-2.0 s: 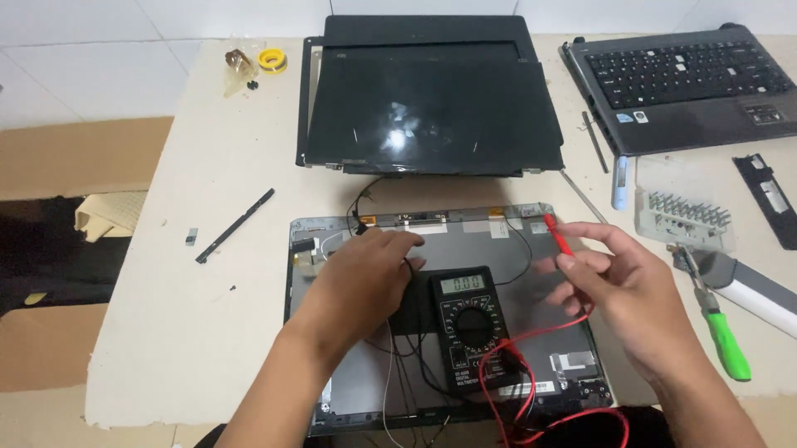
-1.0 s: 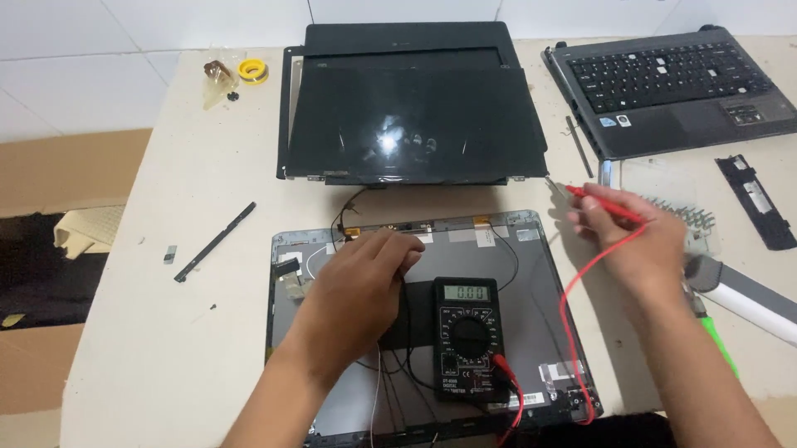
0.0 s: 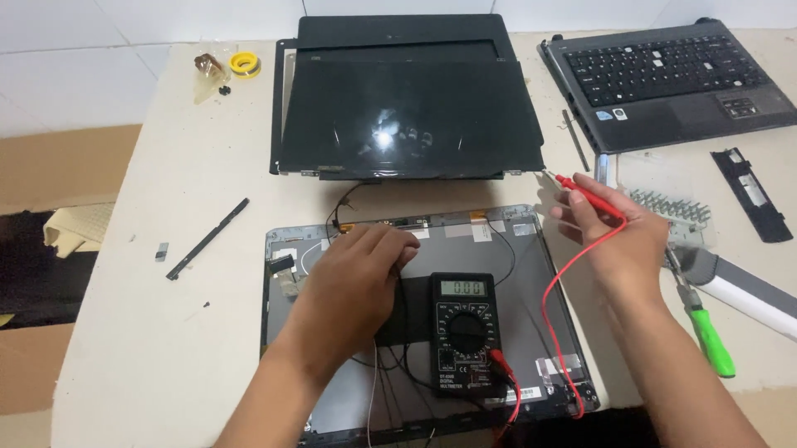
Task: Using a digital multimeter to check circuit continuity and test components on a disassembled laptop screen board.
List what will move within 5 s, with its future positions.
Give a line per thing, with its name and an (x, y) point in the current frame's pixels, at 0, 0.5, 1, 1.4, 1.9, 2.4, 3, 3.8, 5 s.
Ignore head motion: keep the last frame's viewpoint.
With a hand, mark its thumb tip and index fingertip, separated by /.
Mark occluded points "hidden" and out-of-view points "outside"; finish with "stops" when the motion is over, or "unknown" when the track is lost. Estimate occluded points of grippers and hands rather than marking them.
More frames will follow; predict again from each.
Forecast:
red multimeter probe: (590, 197) (746, 227) outside outside (593, 288) (591, 241) (519, 270) (516, 280) (507, 280)
white retractable cleaning brush: (742, 289) (742, 289) (741, 280) (775, 248) (522, 278) (435, 250) (439, 248) (450, 253) (465, 258)
left hand: (402, 249)/(409, 254) (392, 252)/(408, 253) (396, 260)/(418, 259) (465, 290)/(471, 269) (529, 321)/(515, 319) (462, 278)/(451, 251) (458, 290)/(430, 228) (465, 298)/(431, 221) (466, 298)/(449, 224)
right hand: (572, 195)/(574, 177) (727, 221)/(699, 201) (752, 303)/(771, 289) outside/(778, 214) (565, 244)/(506, 236) (562, 311)/(564, 208) (531, 282)/(513, 261) (512, 282)/(497, 273) (523, 274)/(504, 286)

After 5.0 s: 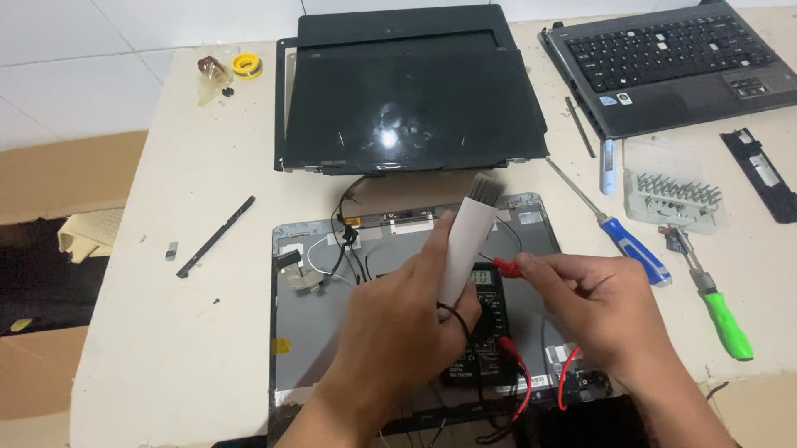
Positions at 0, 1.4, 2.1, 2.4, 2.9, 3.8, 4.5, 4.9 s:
red multimeter probe: (511, 269) (499, 272) (549, 225) (562, 227) (562, 219) (547, 228) (548, 235) (542, 230)
white retractable cleaning brush: (466, 245) (462, 248) (461, 259) (490, 278) (491, 282) (476, 277) (478, 272) (481, 269)
left hand: (469, 287)/(450, 213) (466, 286)/(448, 212) (475, 284)/(461, 229) (494, 313)/(493, 239) (496, 317)/(493, 242) (484, 304)/(486, 240) (487, 305)/(475, 248) (486, 305)/(474, 248)
right hand: (527, 262)/(508, 275) (510, 261)/(500, 304) (556, 229)/(554, 280) (526, 237)/(534, 248) (520, 244)/(520, 236) (505, 255)/(541, 262) (501, 248)/(538, 268) (507, 238)/(537, 266)

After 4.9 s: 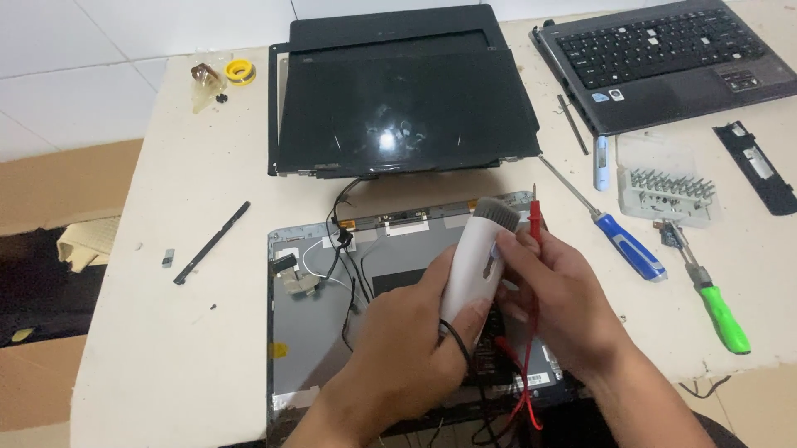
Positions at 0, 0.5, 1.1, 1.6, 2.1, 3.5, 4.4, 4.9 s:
red multimeter probe: (536, 228) (531, 234) (537, 242) (572, 223) (611, 245) (592, 216) (461, 182) (465, 187)
black multimeter probe: hidden hidden hidden hidden (385, 231) (368, 221) (366, 205) (389, 212)
white retractable cleaning brush: (477, 268) (471, 272) (474, 268) (406, 243) (425, 262) stops
left hand: (481, 302)/(470, 247) (483, 293)/(471, 243) (483, 293)/(468, 233) (417, 252)/(397, 235) (401, 245)/(395, 214) (374, 220)/(392, 198) (372, 212)/(377, 198) (408, 220)/(397, 203)
right hand: (502, 236)/(532, 264) (489, 260)/(534, 262) (497, 262)/(545, 284) (582, 227)/(561, 239) (604, 247)/(598, 234) (608, 223)/(578, 199) (455, 185)/(441, 179) (457, 184)/(447, 190)

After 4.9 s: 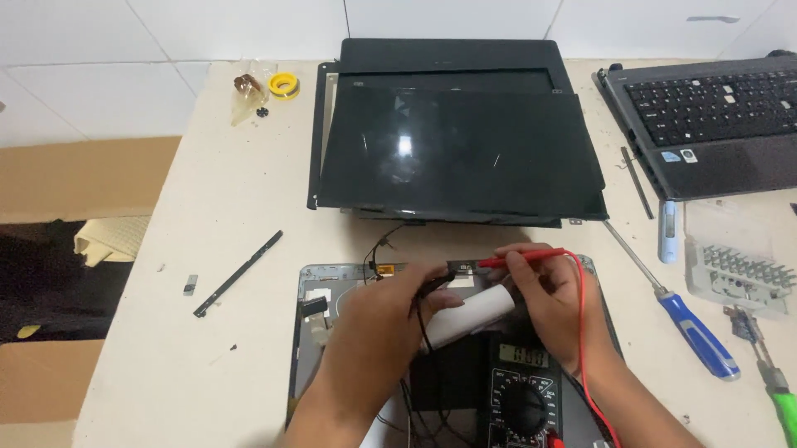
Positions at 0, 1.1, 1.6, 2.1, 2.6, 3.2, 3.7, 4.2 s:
black multimeter probe: (435, 283) (398, 269) stops
left hand: (458, 298)/(444, 271) (411, 272)/(412, 256) (411, 272)/(415, 261) (413, 273)/(416, 265) (413, 271)/(413, 263) (415, 275)/(415, 266) (414, 274)/(415, 267) (415, 274)/(415, 254)

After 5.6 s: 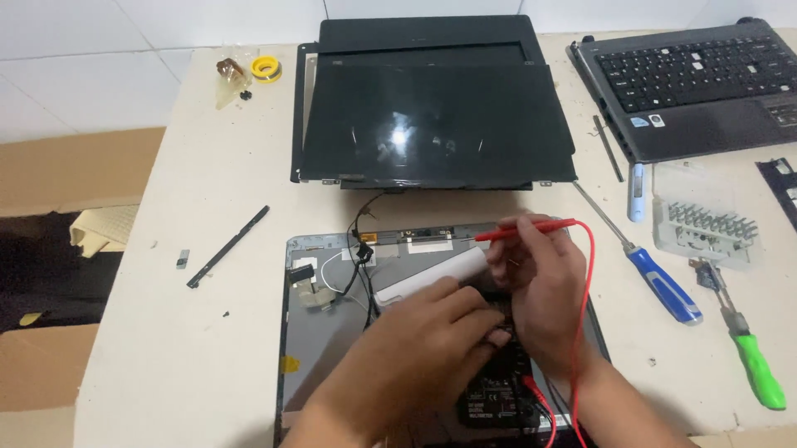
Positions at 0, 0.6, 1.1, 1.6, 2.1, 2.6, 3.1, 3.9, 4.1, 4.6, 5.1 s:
red multimeter probe: (523, 229) (520, 214) (508, 218) (471, 246) (342, 302) (345, 303) (349, 298) (403, 265) (414, 262) (433, 255) (455, 250)
black multimeter probe: hidden (328, 224) (282, 212) (282, 281) (293, 296) (292, 292) (298, 299) (214, 279) (267, 280) (299, 284) (294, 277)
black digital multimeter: (501, 365) (486, 355) stops
black display cable with taped connector: (316, 296) (316, 296) (316, 296) (316, 296) (310, 293) (302, 290) (300, 284) (252, 250) (279, 272) (322, 276) (317, 272)
left hand: (500, 331)/(492, 333) (330, 203)/(365, 213) (273, 183)/(327, 198) (322, 337)/(313, 298) (305, 305)/(295, 305) (296, 297)/(304, 291) (279, 303)/(318, 278) (245, 272)/(249, 256) (287, 280)/(289, 257) (294, 282)/(314, 286) (298, 271)/(297, 282)
right hand: (523, 219)/(503, 228) (522, 205)/(495, 205) (516, 208)/(480, 215) (468, 255)/(449, 243) (362, 323)/(340, 296) (366, 315)/(343, 294) (369, 310)/(345, 288) (432, 290)/(410, 255) (442, 283)/(418, 255) (460, 275)/(435, 249) (478, 270)/(459, 238)

